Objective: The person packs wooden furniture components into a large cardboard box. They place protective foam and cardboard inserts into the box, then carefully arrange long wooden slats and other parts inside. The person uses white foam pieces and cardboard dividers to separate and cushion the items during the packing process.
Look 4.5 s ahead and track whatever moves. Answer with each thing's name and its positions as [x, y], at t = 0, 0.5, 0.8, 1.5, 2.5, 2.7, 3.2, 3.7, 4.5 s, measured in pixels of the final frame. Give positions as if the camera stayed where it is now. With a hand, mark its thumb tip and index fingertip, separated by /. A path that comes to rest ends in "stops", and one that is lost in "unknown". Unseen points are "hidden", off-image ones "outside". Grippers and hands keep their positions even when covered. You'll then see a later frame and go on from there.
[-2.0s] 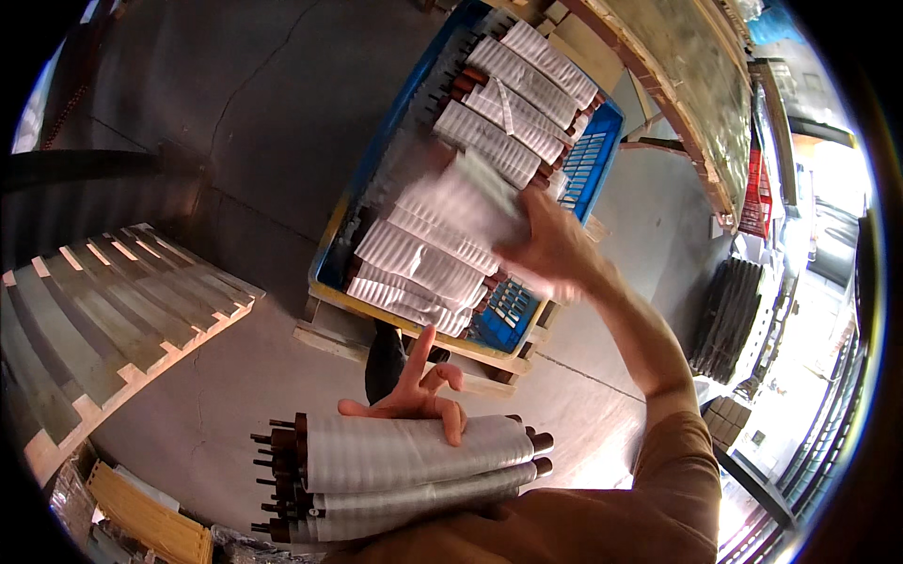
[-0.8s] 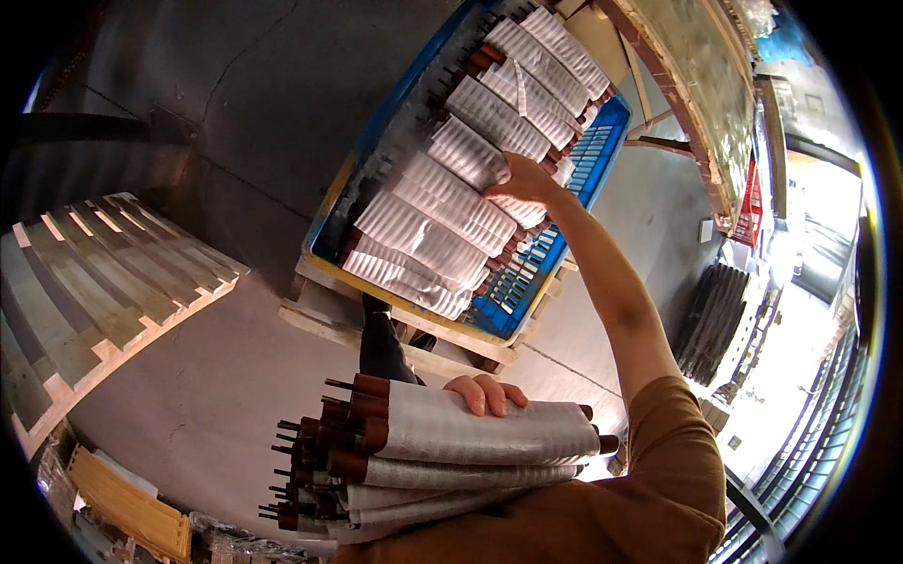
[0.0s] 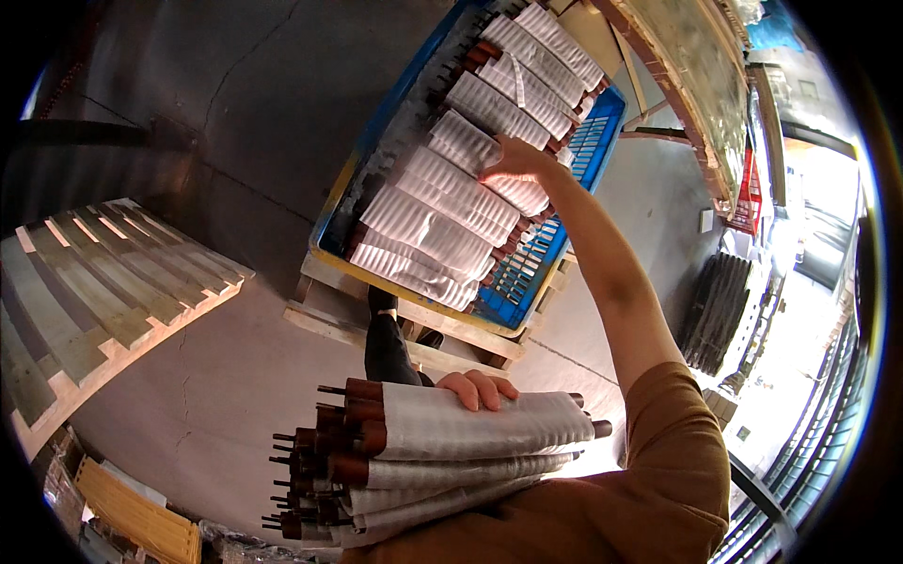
stack of wrapped wooden legs: [440, 468] [442, 463] [450, 459] [434, 448] [597, 541] [595, 549] [614, 541] [629, 540] [637, 533]
wrapped pack of wooden legs: [473, 420] [473, 414] [482, 411] [472, 398] [614, 527] [605, 543] [613, 545] [628, 542] [637, 534]
bunch of wrapped wooden leg packs: [487, 164] [492, 167] [473, 202] [458, 213] [661, 521] [634, 549] [570, 559] [573, 563] [590, 552]
left hand: [444, 427]/[470, 411] [440, 422]/[467, 403] [453, 417]/[480, 398] [446, 404]/[472, 387] [615, 518]/[625, 522] [614, 530]/[616, 539] [619, 536]/[619, 542] [637, 534]/[635, 539] [647, 526]/[645, 530]
right hand: [482, 184]/[496, 141] [490, 184]/[497, 155] [479, 222]/[467, 176] [456, 241]/[455, 197] [620, 524]/[632, 504] [606, 547]/[610, 532] [558, 556]/[554, 550] outside/[560, 559] [581, 559]/[581, 551]

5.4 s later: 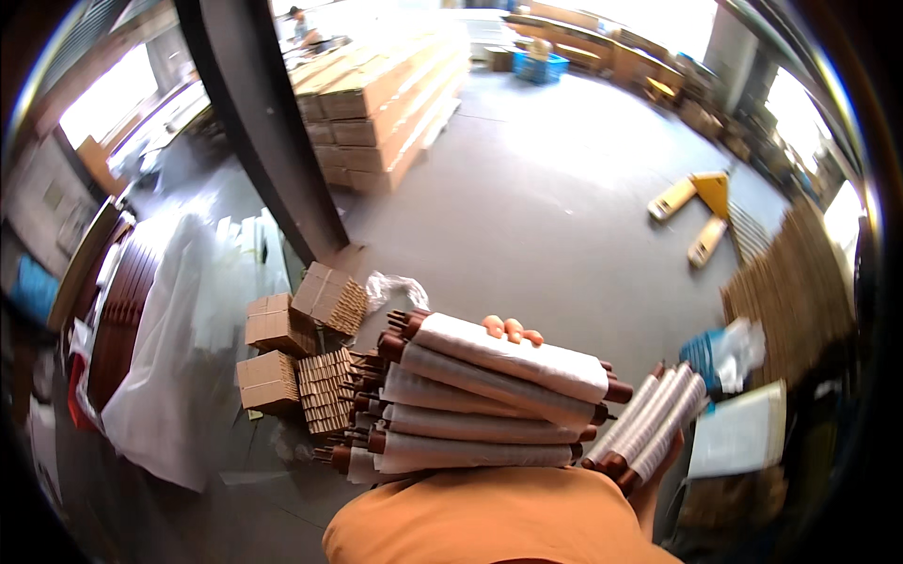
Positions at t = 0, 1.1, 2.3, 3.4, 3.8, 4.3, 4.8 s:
stack of wrapped wooden legs: [477, 402] [386, 103] [249, 104] [206, 108] hidden hidden hidden
wrapped pack of wooden legs: [508, 355] [397, 91] [253, 97] [214, 102] hidden hidden hidden
bunch of wrapped wooden leg packs: [649, 426] [477, 116] [305, 105] [242, 107] [244, 102] [248, 101] [255, 98]
left hand: [430, 355]/[448, 353] [380, 93]/[387, 83] [243, 100]/[250, 95] [208, 105]/[212, 101] unknown
right hand: [680, 428]/[657, 407] [491, 101]/[477, 109] [309, 95]/[303, 105] [245, 99]/[244, 105] [245, 96]/[245, 100] [246, 96]/[250, 100] [253, 93]/[257, 98]

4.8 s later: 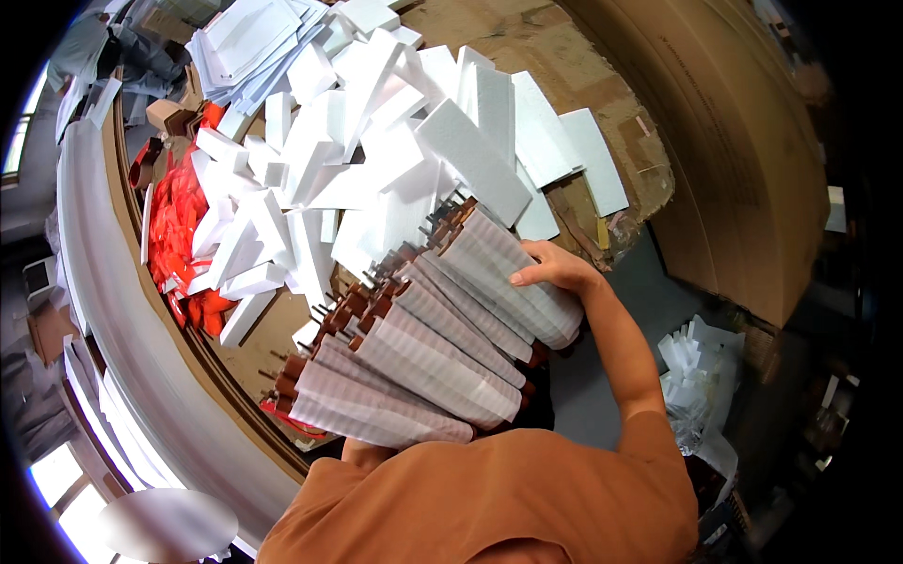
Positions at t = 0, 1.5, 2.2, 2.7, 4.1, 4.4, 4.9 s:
stack of wrapped wooden legs: hidden hidden [411, 301] [413, 336] stops
bunch of wrapped wooden leg packs: [508, 275] [509, 253] stops
wrapped pack of wooden legs: hidden [398, 304] [590, 393] [540, 445] [120, 395] [113, 365] [120, 382]
long white foam plank: hidden hidden hidden hidden [185, 466] [187, 471] [214, 484]
right hand: [519, 282]/[505, 266] [467, 347]/[459, 308] [597, 410]/[590, 393] [558, 450]/[551, 432] [103, 375]/[114, 371] [99, 344]/[110, 341] [120, 379]/[110, 360]

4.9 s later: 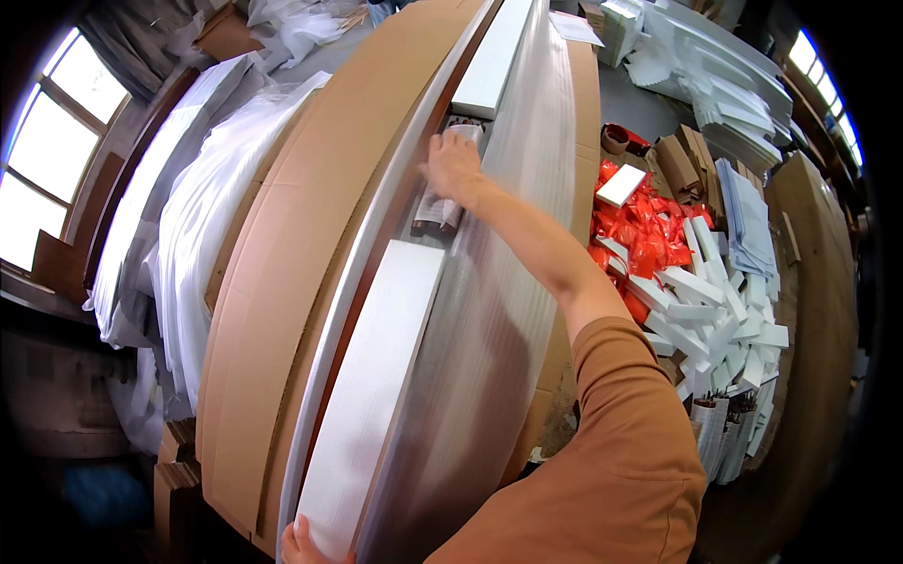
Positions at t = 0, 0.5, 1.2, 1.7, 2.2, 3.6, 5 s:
wrapped pack of wooden legs: [447, 180] [458, 167] [454, 160] [461, 164] stops
long white foam plank: [370, 388] [365, 406] [351, 391] [378, 415] [369, 414] [385, 398] [458, 252]
left hand: [348, 554]/[301, 518] [343, 559]/[306, 527] [363, 517]/[326, 475] [377, 487]/[346, 455] [339, 492]/[308, 489] [327, 454]/[294, 445] [592, 346]/[581, 344]
right hand: [426, 172]/[440, 148] [417, 216]/[425, 171] [427, 192]/[430, 164] [427, 217]/[417, 190] [431, 210]/[419, 185] [436, 289]/[434, 248] [716, 284]/[723, 273]

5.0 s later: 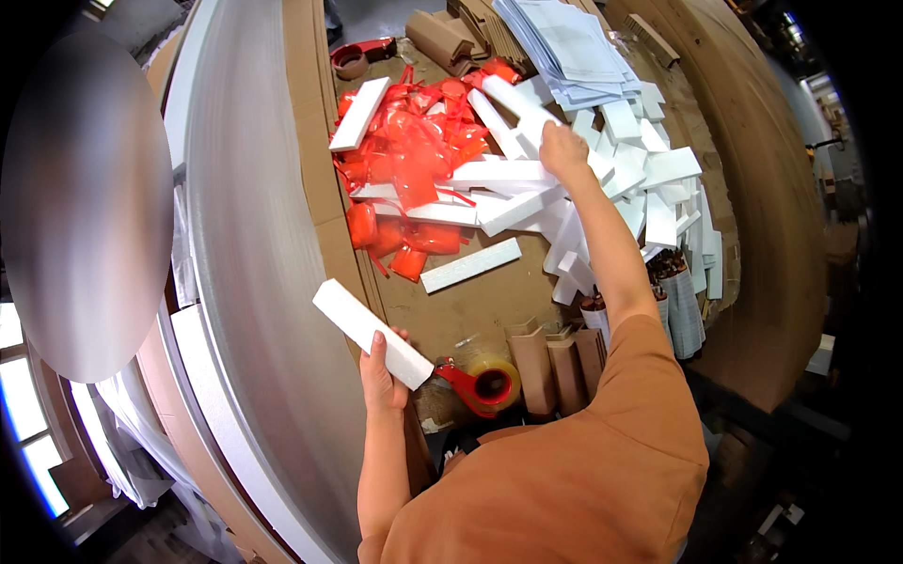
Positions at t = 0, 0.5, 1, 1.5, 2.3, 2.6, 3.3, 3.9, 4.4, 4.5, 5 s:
white foam block: [372, 334] [296, 333] [133, 256] [141, 247] [147, 238] [151, 232] [99, 295] [314, 539] outside outside outside
white foam block: [543, 137] [298, 304] [154, 239] [166, 227] [154, 223] [159, 215] hidden hidden hidden hidden hidden
white foam block: [360, 114] [357, 117] [295, 118] [185, 220] [185, 249] [184, 238] [179, 254] [174, 268] stops
cardboard corner protector: [532, 369] [532, 369] [532, 369] [532, 369] [532, 369] [532, 369] [532, 369] [532, 353] [545, 329] [554, 327] [485, 497]
translucent foam wrapping sheet: [261, 268] [261, 268] [261, 268] [261, 268] [283, 237] [299, 230] [361, 405] stops
left hand: [382, 332]/[385, 324] [297, 337]/[299, 325] [160, 263]/[147, 272] [171, 244]/[150, 240] [186, 235]/[163, 230] [188, 224]/[166, 223] [138, 301]/[112, 288] [338, 548]/[308, 551] outside outside outside
right hand: [545, 143]/[551, 124] [343, 152]/[344, 153] [311, 156]/[312, 116] [211, 249]/[209, 204] [201, 287]/[205, 246] [194, 291]/[202, 250] [559, 345]/[562, 336] [528, 359]/[545, 320] [547, 313]/[561, 293] [559, 314]/[567, 301] [486, 494]/[481, 483]

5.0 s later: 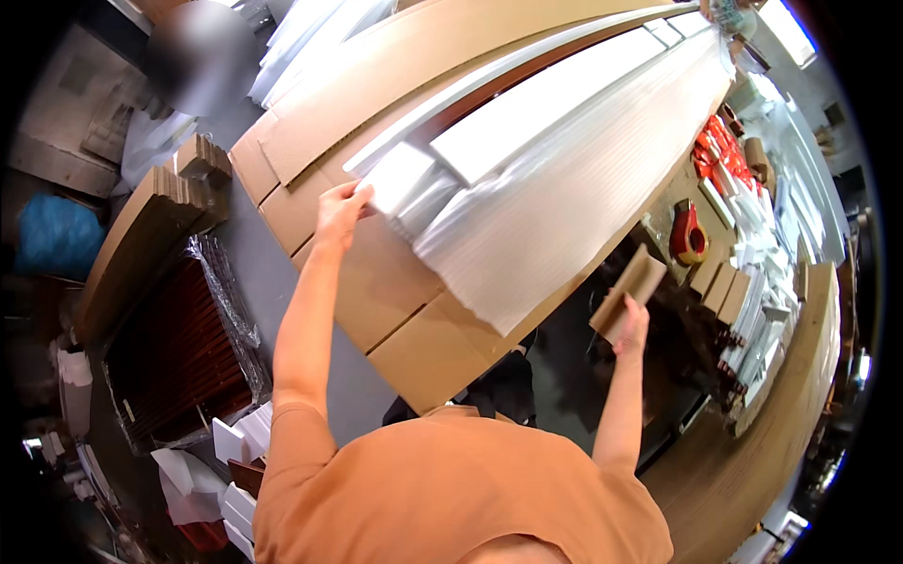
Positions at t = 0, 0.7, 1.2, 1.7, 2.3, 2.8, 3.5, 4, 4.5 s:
white foam block: [397, 178] [410, 174] [419, 168] hidden hidden hidden hidden hidden hidden
cardboard corner protector: [628, 293] [533, 296] [619, 307] [438, 145] [464, 195] [490, 218] [531, 240] [512, 165] [519, 138]
translucent foam wrapping sheet: [571, 183] [571, 183] [595, 216] [553, 102] [537, 97] [524, 89] [553, 139] [553, 139] hidden
long cardboard sheet: [409, 70] [409, 70] [409, 70] [409, 70] [440, 49] [398, 35] [471, 120] [551, 120] [557, 109]
left hand: [373, 183]/[375, 180] [389, 177]/[374, 169] [404, 199]/[420, 187] [358, 157]/[370, 151] [318, 130]/[316, 126] [311, 69]/[324, 77] [397, 110]/[413, 114] [471, 121]/[462, 121] [506, 120]/[514, 124]
right hand: [630, 293]/[624, 288] [538, 301]/[547, 285] [606, 287]/[604, 272] [428, 143]/[435, 149] [441, 169]/[455, 180] [470, 191]/[468, 177] [490, 234]/[480, 213] [488, 179]/[511, 191] [428, 317]/[455, 332]

